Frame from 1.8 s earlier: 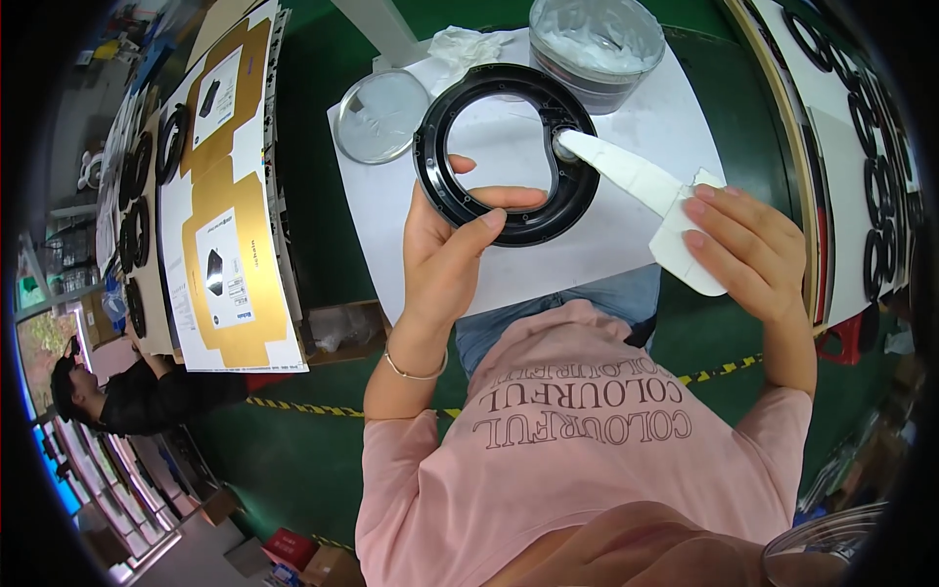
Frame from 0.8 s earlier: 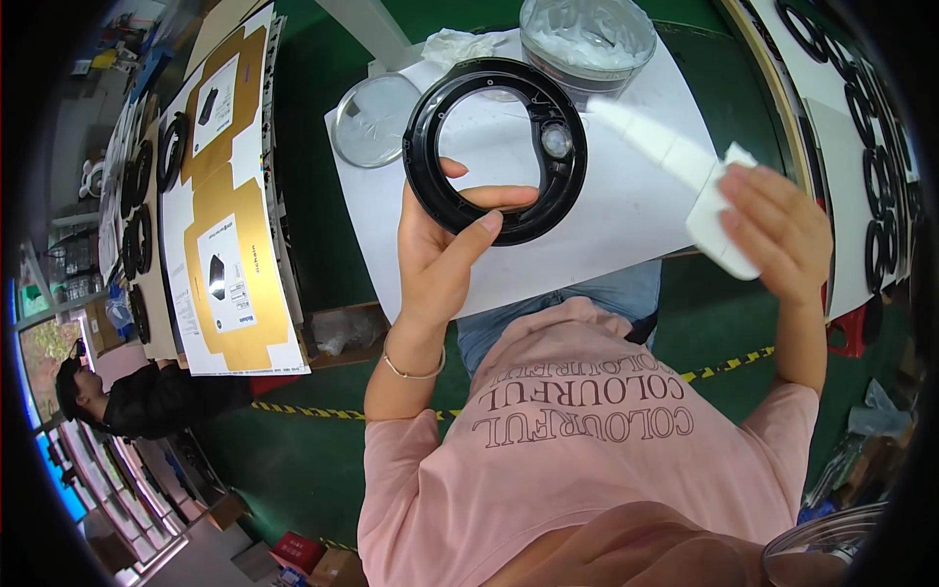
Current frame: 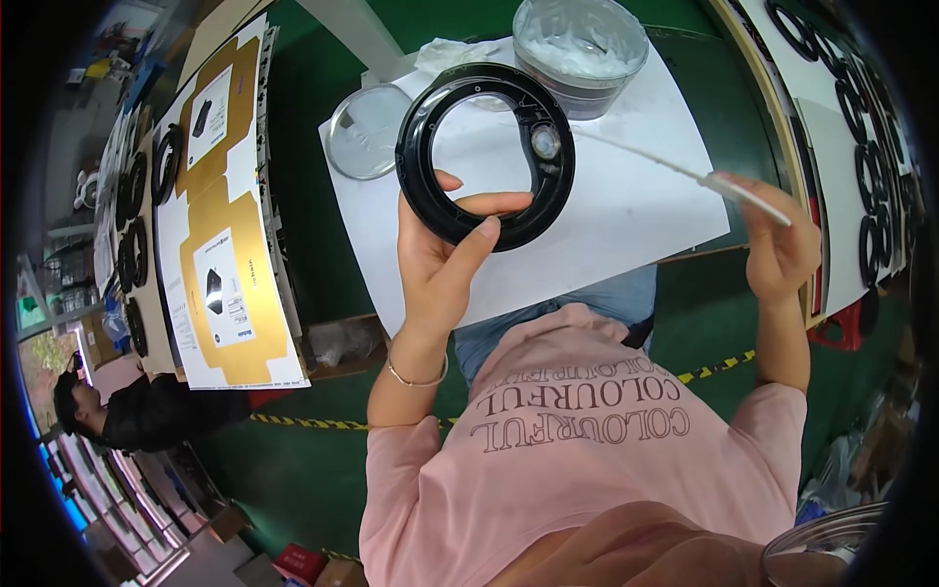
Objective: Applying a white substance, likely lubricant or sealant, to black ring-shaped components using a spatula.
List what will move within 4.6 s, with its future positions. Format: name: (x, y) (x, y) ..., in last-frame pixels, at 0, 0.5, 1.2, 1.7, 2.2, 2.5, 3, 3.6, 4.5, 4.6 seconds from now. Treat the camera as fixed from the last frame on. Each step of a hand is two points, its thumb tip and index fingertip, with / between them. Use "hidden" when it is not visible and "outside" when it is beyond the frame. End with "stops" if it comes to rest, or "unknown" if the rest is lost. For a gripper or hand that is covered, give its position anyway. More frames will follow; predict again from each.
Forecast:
white plastic spatula: (690, 173) (658, 180) (675, 100) (706, 151) (641, 208) (648, 213) (719, 158) (693, 27) (711, 20) (716, 14)
black plastic ring: (486, 156) (483, 160) (481, 162) (485, 162) (491, 167) (485, 163) (488, 157) (842, 127) hidden hidden
left hand: (488, 222)/(455, 181) (495, 229)/(462, 195) (493, 226)/(459, 193) (473, 218)/(446, 176) (478, 225)/(453, 179) (478, 223)/(449, 179) (496, 231)/(448, 185) (837, 124)/(821, 102) (563, 239)/(569, 182) (371, 274)/(348, 235)
right hand: (749, 203)/(743, 183) (714, 206)/(704, 189) (716, 131)/(708, 109) (745, 199)/(739, 180) (692, 253)/(690, 240) (696, 256)/(693, 241) (759, 206)/(752, 172) (698, 82)/(702, 50) (731, 54)/(726, 35) (737, 56)/(737, 38)

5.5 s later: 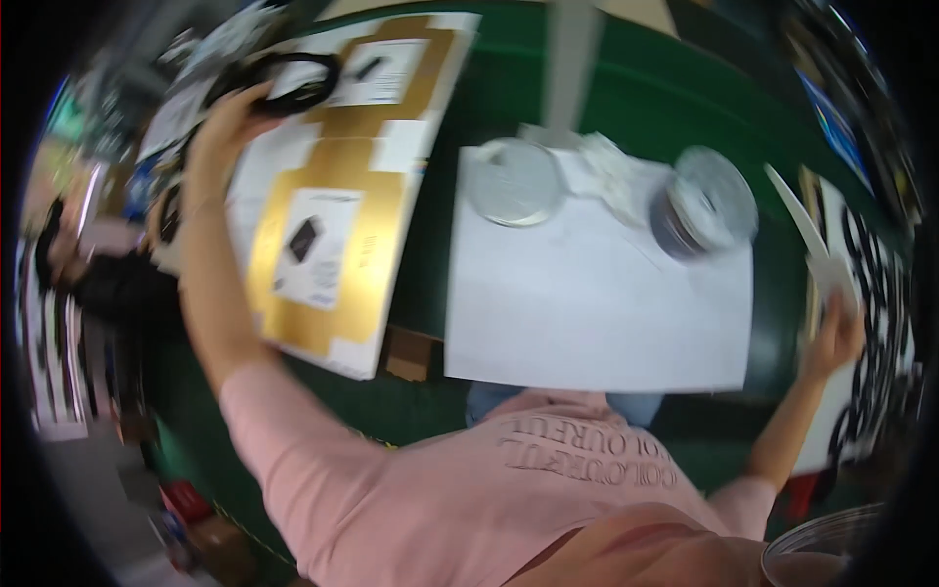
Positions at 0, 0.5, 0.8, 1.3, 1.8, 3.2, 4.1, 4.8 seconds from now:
white plastic spatula: (816, 249) (775, 218) (768, 221) (776, 217) (744, 271) (763, 227) (720, 355) (753, 335)
black plastic ring: (291, 85) (535, 294) (521, 294) (519, 308) (621, 295) (587, 310) (629, 297) (622, 291)
left hand: (270, 94)/(274, 91) (519, 319)/(507, 297) (505, 314)/(479, 316) (504, 345)/(503, 301) (578, 294)/(589, 280) (565, 322)/(563, 312) (593, 292)/(602, 290) (599, 309)/(595, 291)
right hand: (832, 293)/(839, 280) (802, 205)/(808, 173) (796, 206)/(805, 179) (806, 224)/(795, 215) (765, 318)/(756, 299) (795, 216)/(790, 200) (739, 390)/(742, 389) (774, 375)/(784, 363)

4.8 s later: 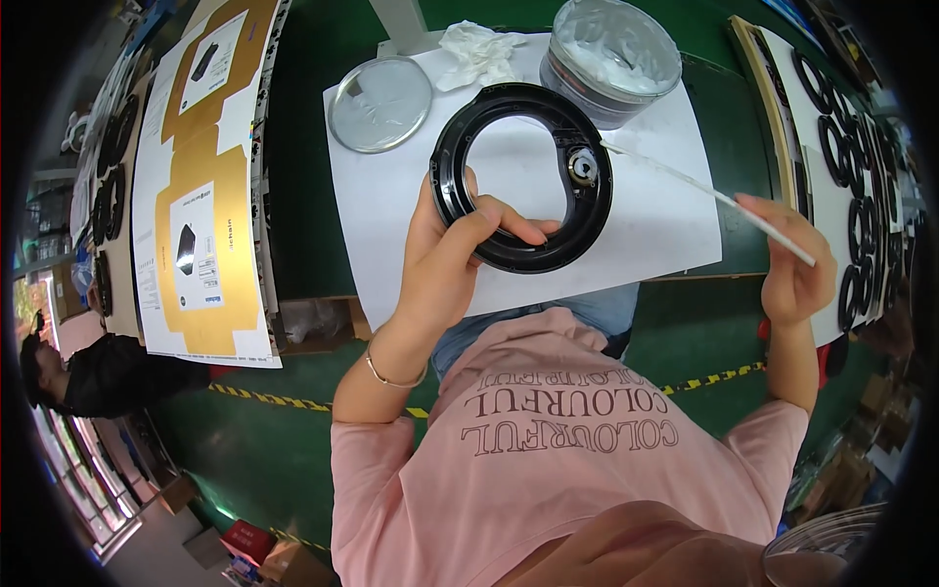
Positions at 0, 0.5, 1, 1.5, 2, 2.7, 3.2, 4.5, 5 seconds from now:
white plastic spatula: (716, 195) (673, 124) (732, 200) (699, 235) (691, 229) (693, 161) (659, 240) (708, 50) (655, 153)
black plastic ring: (521, 178) (502, 182) (516, 182) (515, 193) (515, 194) (497, 178) (506, 183) (496, 190) (503, 191)
left hand: (489, 208)/(478, 187) (465, 218)/(458, 199) (476, 211)/(471, 195) (469, 215)/(479, 198) (478, 224)/(475, 207) (456, 206)/(456, 193) (454, 195)/(462, 179) (455, 205)/(456, 191) (463, 203)/(464, 189)
right hand: (759, 243)/(769, 226) (724, 175)/(711, 158) (809, 237)/(800, 214) (748, 284)/(755, 264) (742, 278)/(743, 253) (745, 189)/(737, 161) (693, 280)/(705, 270) (747, 39)/(731, 32) (698, 201)/(685, 184)

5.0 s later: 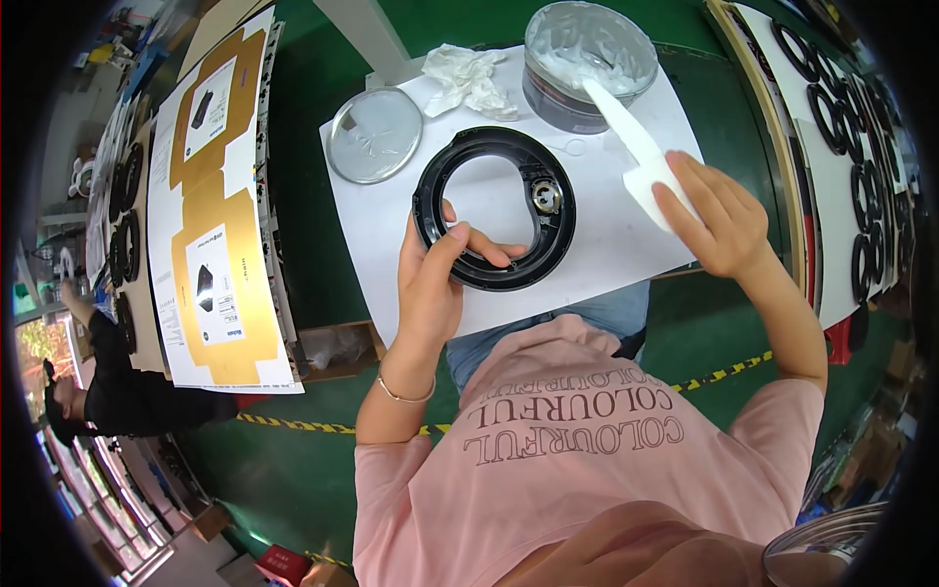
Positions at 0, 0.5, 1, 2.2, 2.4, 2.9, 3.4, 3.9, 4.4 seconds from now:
white plastic spatula: (640, 151) (715, 102) (656, 133) (671, 55) (682, 49) (670, 209) (649, 240) (699, 94) (742, 168)
black plastic ring: (494, 208) (496, 210) (495, 210) (482, 218) (485, 213) (511, 193) (511, 195) (505, 194) (494, 184)
left hand: (458, 224)/(458, 211) (460, 228)/(460, 211) (458, 230)/(458, 214) (450, 239)/(448, 224) (449, 233)/(448, 219) (467, 204)/(471, 193) (468, 208)/(471, 195) (468, 217)/(461, 204) (464, 219)/(456, 209)
right hand: (689, 194)/(673, 178) (772, 123)/(766, 98) (700, 181)/(684, 162) (709, 34)/(702, 15) (729, 47)/(722, 34) (734, 235)/(733, 225) (699, 274)/(688, 282) (753, 140)/(747, 115) (772, 227)/(778, 204)

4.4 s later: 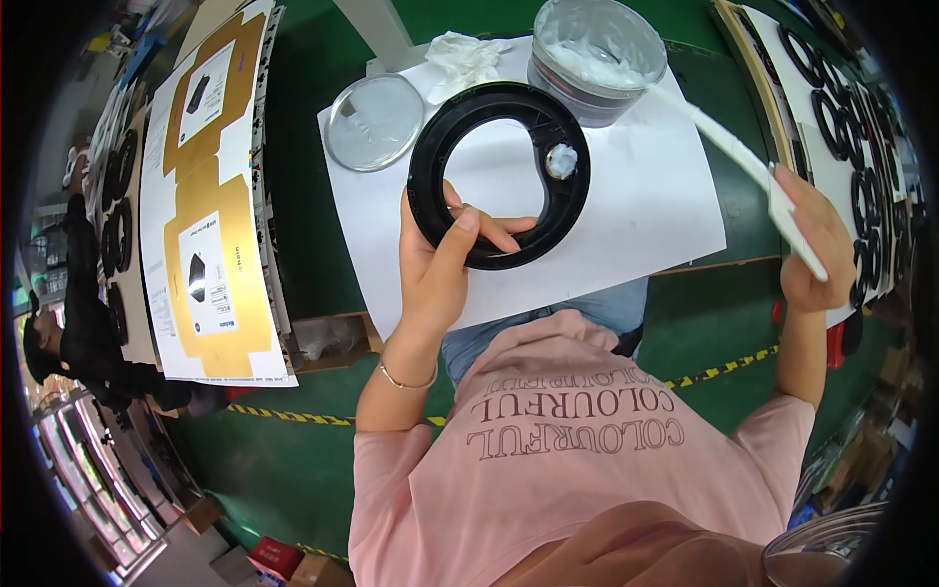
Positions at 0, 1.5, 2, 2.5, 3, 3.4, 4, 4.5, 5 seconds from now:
white plastic spatula: (751, 169) (666, 190) (688, 170) (655, 209) (671, 145) (706, 198) (716, 130) (682, 124) (716, 187)
black plastic ring: (499, 175) (493, 176) (488, 168) (497, 174) (479, 177) (490, 172) (488, 180) (476, 184) (499, 176)
left hand: (467, 210)/(459, 198) (479, 223)/(465, 214) (460, 204)/(451, 190) (458, 202)/(454, 186) (442, 206)/(439, 190) (466, 206)/(458, 193) (460, 214)/(452, 202) (446, 217)/(438, 205) (471, 209)/(461, 196)
right hand: (777, 230)/(785, 207) (723, 218)/(719, 198) (741, 196)/(742, 167) (689, 255)/(704, 239) (712, 196)/(700, 180) (757, 234)/(760, 206) (745, 162)/(722, 140) (723, 142)/(707, 132) (776, 207)/(780, 182)

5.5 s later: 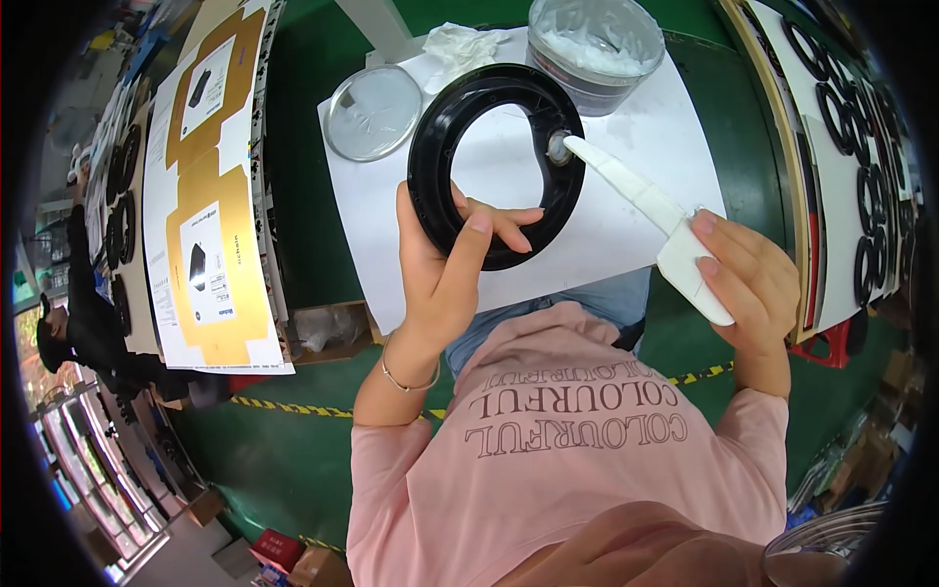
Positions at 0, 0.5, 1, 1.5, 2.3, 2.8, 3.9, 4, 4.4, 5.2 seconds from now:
white plastic spatula: (657, 214) (639, 221) (659, 213) (687, 178) (700, 160) (683, 184) (644, 207) (644, 205) (651, 194) (654, 118)
black plastic ring: (496, 166) (492, 165) (492, 165) (502, 171) (496, 168) (498, 170) (492, 165) (493, 166) (493, 165) (476, 159)
left hand: (481, 212)/(466, 200) (475, 209)/(462, 195) (473, 206)/(460, 192) (481, 218)/(466, 206) (474, 213)/(462, 202) (484, 214)/(468, 206) (475, 206)/(463, 195) (474, 205)/(462, 194) (480, 208)/(465, 198) (446, 190)/(432, 167)
right hand: (693, 267)/(710, 257) (684, 277)/(692, 261) (698, 263)/(711, 244) (745, 188)/(743, 154) (760, 173)/(759, 144) (739, 212)/(745, 184) (695, 258)/(697, 236) (692, 255)/(696, 234) (706, 239)/(707, 218) (698, 178)/(688, 159)

